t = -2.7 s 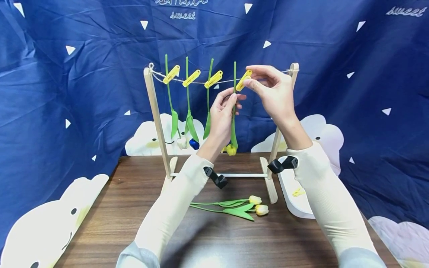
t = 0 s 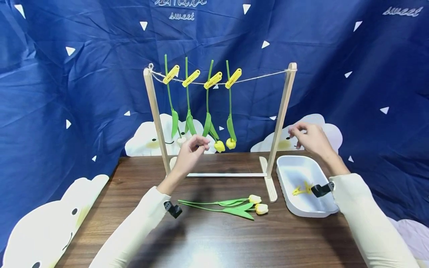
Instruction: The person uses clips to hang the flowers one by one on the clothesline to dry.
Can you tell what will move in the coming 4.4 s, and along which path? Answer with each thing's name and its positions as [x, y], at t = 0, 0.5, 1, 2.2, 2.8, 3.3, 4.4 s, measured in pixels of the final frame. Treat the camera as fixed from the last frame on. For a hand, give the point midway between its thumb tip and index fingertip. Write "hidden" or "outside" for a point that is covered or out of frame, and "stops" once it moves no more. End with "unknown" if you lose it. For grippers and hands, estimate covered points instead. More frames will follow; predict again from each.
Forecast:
pale yellow tulip with narrow leaves: [224, 203] [224, 203] [224, 203] [227, 194] [231, 185] [232, 178] [234, 156]
yellow clip: [308, 188] [308, 188] [308, 188] [295, 167] [293, 150] [289, 138] [299, 116]
left hand: [212, 144] [204, 171] [206, 193] [204, 191] [210, 174] [217, 161] [237, 136]
right hand: [295, 131] [304, 167] unknown

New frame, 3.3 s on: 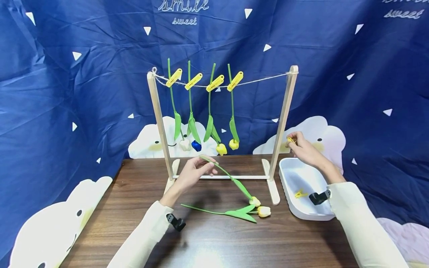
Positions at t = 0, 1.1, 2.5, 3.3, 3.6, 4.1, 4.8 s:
pale yellow tulip with narrow leaves: [234, 179] [236, 158] [246, 118] [253, 117] [252, 115] [251, 114] [250, 111]
yellow clip: [291, 140] [301, 118] [265, 81] [255, 81] stops
left hand: [219, 163] [239, 138] [255, 95] [257, 90] [256, 91] [257, 94] [250, 116]
right hand: [293, 140] [298, 114] [272, 76] [263, 71] [262, 72] [268, 72] [284, 98]

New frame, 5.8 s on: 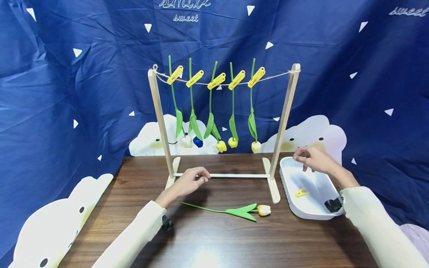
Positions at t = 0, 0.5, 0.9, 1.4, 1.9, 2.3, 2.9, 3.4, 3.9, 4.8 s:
pale yellow tulip with broad leaves: [230, 211] [230, 211] [230, 212] [231, 211] [233, 208] [235, 204] [225, 191] [225, 184] [224, 173] [235, 161]
yellow clip: [302, 193] [302, 193] [301, 193] [297, 184] [295, 177] [298, 171] [293, 162] [290, 151] [288, 138] [294, 118]
left hand: [213, 178] [195, 201] [191, 202] [194, 201] [198, 194] [202, 184] [203, 164] [212, 161] [224, 158] [241, 137]
right hand: [298, 159] [305, 183] [309, 192] [306, 185] [300, 177] [302, 172] [295, 160] [293, 149] [291, 137] [297, 116]

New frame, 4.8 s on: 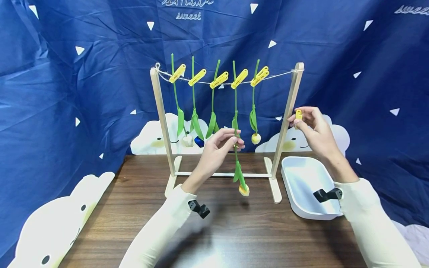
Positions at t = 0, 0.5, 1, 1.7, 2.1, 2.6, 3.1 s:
pale yellow tulip with broad leaves: [237, 161] [246, 139] [261, 122] [271, 111] [274, 109] stops
yellow clip: [298, 118] [295, 105] [283, 88] [285, 66] [282, 70] stops
left hand: [244, 136] [260, 113] [273, 98] [280, 88] stops
right hand: [300, 115] [295, 103] [291, 82] [297, 57] [291, 62] [288, 62] [292, 62]

